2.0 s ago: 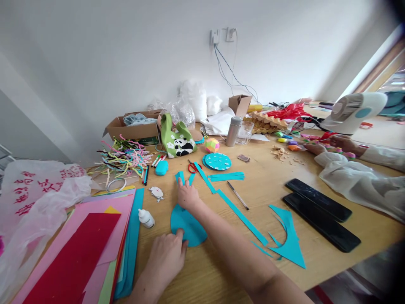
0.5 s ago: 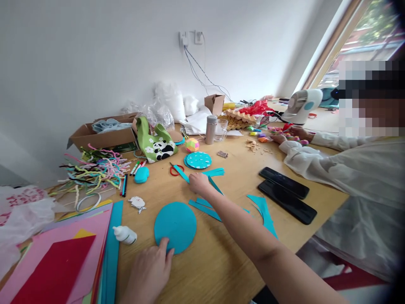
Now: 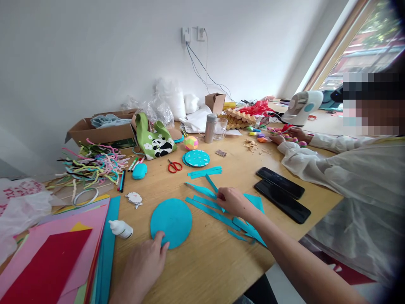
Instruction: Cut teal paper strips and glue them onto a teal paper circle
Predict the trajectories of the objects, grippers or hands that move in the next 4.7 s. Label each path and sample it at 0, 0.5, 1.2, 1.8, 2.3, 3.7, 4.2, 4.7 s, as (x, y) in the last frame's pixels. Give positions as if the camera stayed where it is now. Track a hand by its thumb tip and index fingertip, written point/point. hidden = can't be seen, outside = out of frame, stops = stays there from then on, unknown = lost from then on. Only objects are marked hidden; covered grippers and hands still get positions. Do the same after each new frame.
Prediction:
long notched teal paper offcut: (221, 203) (251, 228) (244, 225) (242, 221) stops
teal polka-dot disc: (197, 158) (197, 158) (197, 158) (197, 158) (197, 158) (197, 158) (192, 155) (187, 152)
right hand: (220, 199)/(219, 202) (238, 201)/(238, 205) (222, 197)/(222, 196) (214, 193)/(216, 192) (211, 191)/(212, 190) (183, 146)/(190, 134) unknown

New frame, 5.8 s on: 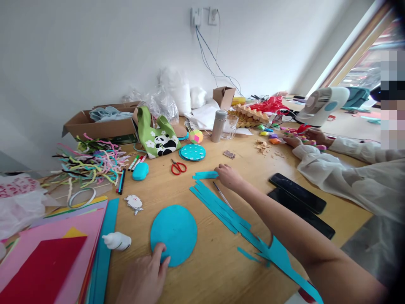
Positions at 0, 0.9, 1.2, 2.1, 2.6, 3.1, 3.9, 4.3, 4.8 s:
white glue bottle: (118, 241) (118, 241) (118, 241) (118, 241) (118, 241) (118, 241) (120, 240) (175, 188) (191, 191)
bunch of long teal paper strips: (217, 207) (223, 216) (217, 205) stops
long notched teal paper offcut: (266, 251) (266, 251) (266, 251) (281, 271) (273, 260) (267, 265) hidden hidden hidden
short teal paper strips: (206, 176) (205, 167) stops
left hand: (163, 257)/(164, 252) (163, 256)/(163, 251) (164, 257)/(163, 252) (163, 255)/(162, 250) (164, 256)/(163, 250) (166, 259)/(164, 253) (164, 262)/(164, 252) (166, 263)/(164, 259) (173, 261)/(159, 226)
right hand: (214, 177)/(213, 174) (210, 197)/(204, 191) (202, 184)/(199, 179) (292, 278)/(294, 282) (283, 271)/(290, 270) (212, 198)/(215, 197) (118, 260)/(117, 235) (169, 194)/(172, 199) (189, 198)/(192, 200)

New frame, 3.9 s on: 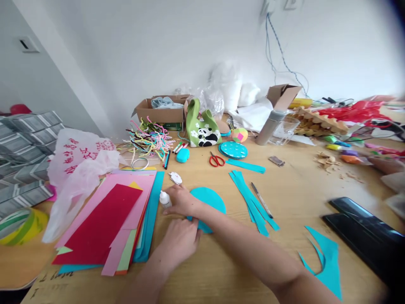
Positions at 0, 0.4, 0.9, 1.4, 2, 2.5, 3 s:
white glue bottle: (166, 200) (219, 173) (233, 181) (235, 180) (233, 178) (233, 182) (231, 185)
plain teal paper circle: (207, 208) (207, 208) (206, 209) (207, 208) (212, 210) stops
left hand: (197, 230)/(197, 224) (199, 231)/(197, 229) (203, 233)/(196, 201) (205, 234)/(196, 194) (211, 240)/(205, 203) (210, 233)/(205, 206) (209, 234)/(207, 213)
right hand: (163, 214)/(164, 196) (212, 177)/(212, 182) (229, 186)/(230, 190) (234, 185)/(231, 180) (233, 183)/(231, 177) (231, 184)/(235, 180) (239, 178)/(234, 182)

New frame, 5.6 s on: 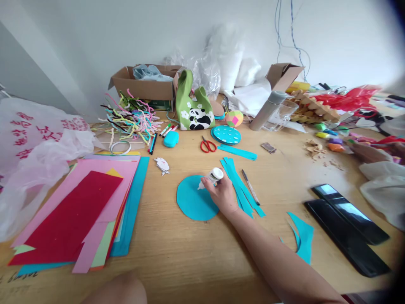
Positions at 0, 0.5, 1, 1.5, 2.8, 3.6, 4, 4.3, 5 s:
white glue bottle: (212, 178) (211, 179) (212, 177) (210, 176) (207, 177) (209, 177) (214, 176) (221, 173) (212, 186)
right hand: (203, 178)/(212, 181) (202, 179)/(210, 181) (202, 178)/(210, 180) (201, 179)/(207, 180) (201, 180)/(205, 181) (202, 180)/(206, 181) (208, 176)/(210, 178) (223, 168)/(219, 174) (204, 187)/(208, 190)

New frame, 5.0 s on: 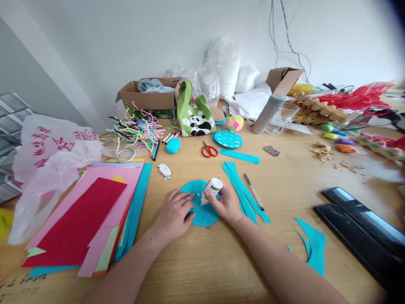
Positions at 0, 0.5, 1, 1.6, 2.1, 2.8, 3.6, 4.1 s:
white glue bottle: (212, 190) (209, 192) (209, 192) (208, 192) (208, 191) (209, 191) (223, 181) (220, 184)
left hand: (193, 213)/(196, 212) (193, 213)/(199, 207) (193, 214)/(198, 207) (201, 232)/(198, 206) (200, 229)/(198, 204) (199, 226)/(198, 203) (198, 223)/(196, 205) (194, 219)/(192, 201)
right hand: (204, 191)/(208, 194) (200, 197)/(206, 197) (200, 197)/(205, 197) (201, 197)/(207, 197) (201, 196)/(207, 197) (200, 196)/(205, 195) (219, 178)/(220, 182) (213, 184)/(216, 187)

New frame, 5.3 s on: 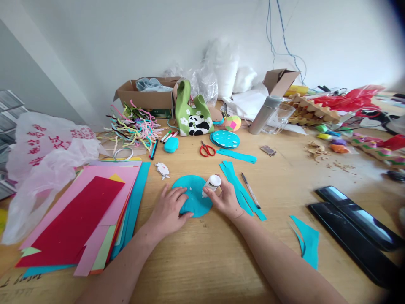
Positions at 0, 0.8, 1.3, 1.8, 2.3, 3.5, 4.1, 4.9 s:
white glue bottle: (212, 185) (212, 185) (220, 182) (218, 182) (218, 182) (210, 176) (210, 176) (217, 173)
right hand: (204, 188)/(209, 189) (204, 188)/(210, 189) (212, 182)/(218, 186) (211, 182)/(219, 186) (211, 182)/(219, 186) (202, 177)/(207, 180) (202, 177)/(207, 179) (210, 173)/(215, 176)

